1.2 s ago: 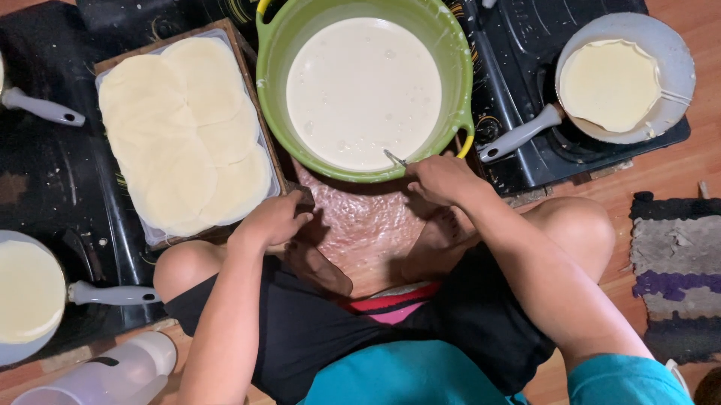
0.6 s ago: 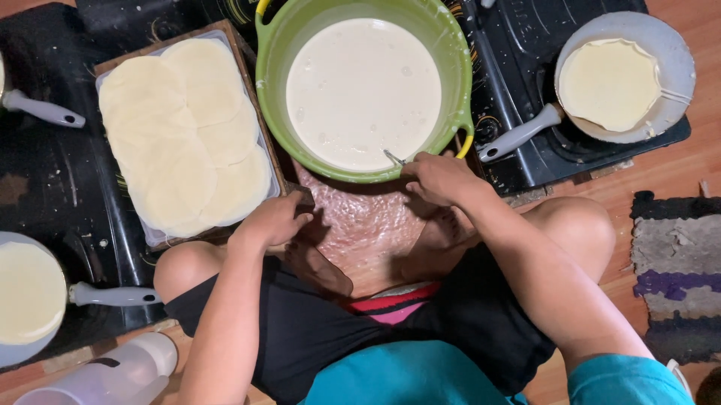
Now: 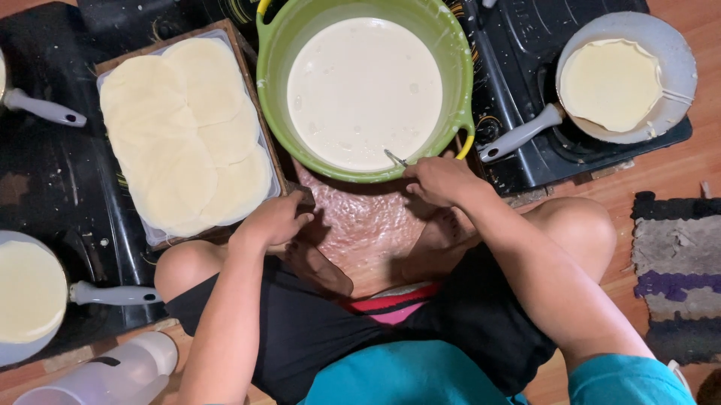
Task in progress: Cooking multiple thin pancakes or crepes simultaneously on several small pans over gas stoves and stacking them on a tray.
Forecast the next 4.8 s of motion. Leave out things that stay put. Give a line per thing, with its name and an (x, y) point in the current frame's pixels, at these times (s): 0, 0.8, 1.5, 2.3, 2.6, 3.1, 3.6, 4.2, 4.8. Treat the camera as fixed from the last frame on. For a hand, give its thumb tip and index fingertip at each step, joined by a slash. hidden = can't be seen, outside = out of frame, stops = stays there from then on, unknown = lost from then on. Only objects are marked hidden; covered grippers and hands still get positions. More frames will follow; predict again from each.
small grey frying pan with batter drips: (624, 79) (624, 79) (624, 79) (624, 79) (624, 79) (624, 79) (605, 88) (332, 38) (243, 39)
thin pale crepe: (611, 85) (611, 85) (611, 85) (611, 85) (611, 85) (611, 85) (595, 92) (312, 55) (227, 31)
left hand: (307, 217)/(301, 202) (306, 215)/(297, 201) (312, 215)/(301, 198) (313, 216)/(303, 201) (313, 215)/(304, 202) (313, 220)/(306, 203) (287, 227)/(280, 223) (277, 234)/(270, 233) (256, 253)/(253, 249)
right hand: (412, 188)/(407, 181) (412, 190)/(407, 180) (415, 186)/(410, 163) (417, 179)/(415, 163) (415, 178)/(416, 166) (580, 105)/(581, 106) (547, 134)/(532, 128) (361, 168)/(357, 154) (302, 182)/(294, 144)

